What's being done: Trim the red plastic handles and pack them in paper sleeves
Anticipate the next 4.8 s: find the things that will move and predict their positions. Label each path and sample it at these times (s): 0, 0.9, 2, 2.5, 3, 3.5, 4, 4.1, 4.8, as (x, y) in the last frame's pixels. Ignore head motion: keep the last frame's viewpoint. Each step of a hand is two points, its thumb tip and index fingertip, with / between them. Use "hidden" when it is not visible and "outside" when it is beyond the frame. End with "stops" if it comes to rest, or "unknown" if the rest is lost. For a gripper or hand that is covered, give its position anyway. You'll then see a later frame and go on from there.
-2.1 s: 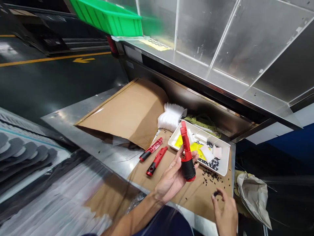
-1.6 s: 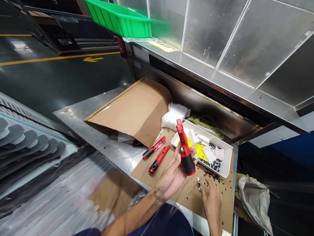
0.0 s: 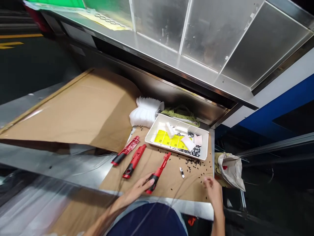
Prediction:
red and black plastic handle: hidden (158, 176) (157, 179) (154, 169) (154, 176) (157, 175) (158, 171) (159, 171) (154, 154)
right hand: (206, 175)/(205, 181) (178, 181)/(177, 181) (180, 181)/(177, 177) (180, 180)/(177, 176) (176, 179)/(173, 171) (177, 177)/(174, 171) (180, 178)/(174, 178) (182, 180)/(175, 178) (180, 171)/(181, 173)

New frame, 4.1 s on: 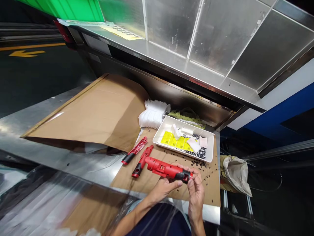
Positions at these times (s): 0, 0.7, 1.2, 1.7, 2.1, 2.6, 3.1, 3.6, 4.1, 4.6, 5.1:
red and black plastic handle: (169, 170) (164, 153) (180, 161) (186, 170) (185, 171) (187, 173) (189, 173) stops
metal nail clippers: hidden hidden (209, 188) (191, 197) (190, 198) (189, 199) (191, 200) (193, 200) (191, 201) (197, 199) (192, 199)
left hand: (183, 180)/(187, 167) (167, 159)/(168, 148) (178, 157)/(185, 158) (182, 165)/(191, 166) (183, 169)/(192, 165) (185, 171)/(193, 167) (188, 170)/(196, 167) (189, 172)/(197, 165) stops
right hand: (191, 179)/(183, 178) (186, 171)/(187, 174) (206, 196)/(217, 185) (191, 202)/(196, 204) (190, 202)/(194, 207) (190, 203)/(193, 206) (192, 204)/(194, 209) (194, 204)/(197, 209) (191, 202)/(193, 208) (198, 204)/(202, 209) (192, 201)/(194, 207)

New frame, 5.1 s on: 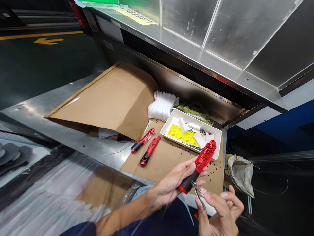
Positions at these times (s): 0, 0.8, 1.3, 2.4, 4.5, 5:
red and black plastic handle: (198, 166) (198, 166) (198, 166) (197, 165) (169, 174) (171, 172)
metal nail clippers: (199, 193) (200, 191) (207, 193) (205, 188) (188, 176) (188, 176)
white sponge pad: (200, 140) (200, 140) (200, 140) (200, 140) (169, 172) (179, 161)
left hand: (199, 164)/(206, 159) (198, 163)/(205, 161) (200, 163)/(206, 161) (198, 158)/(204, 164) (162, 166)/(169, 174) (160, 164)/(171, 175)
right hand: (199, 195)/(201, 201) (200, 194)/(202, 197) (207, 196)/(209, 202) (205, 195)/(212, 193) (174, 172)/(170, 163) (179, 171)/(175, 163)

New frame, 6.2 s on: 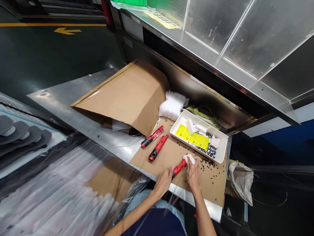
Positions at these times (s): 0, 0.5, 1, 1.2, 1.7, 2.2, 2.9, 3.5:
white sponge pad: (189, 159) (189, 161) (186, 164) (184, 158) (177, 167) (186, 161) (175, 169) (179, 165)
left hand: (173, 167)/(173, 178) (171, 163)/(174, 174) (167, 160)/(172, 172) (165, 160)/(172, 171) (167, 162)/(170, 172) (167, 160)/(173, 171) (169, 163)/(172, 169) (169, 165)/(173, 167)
right hand: (187, 167)/(185, 160) (188, 167)/(186, 159) (188, 168)/(183, 159) (185, 166)/(181, 159) (180, 169)/(179, 160) (182, 170)/(181, 162) (178, 172)/(177, 163) (181, 167)/(180, 159)

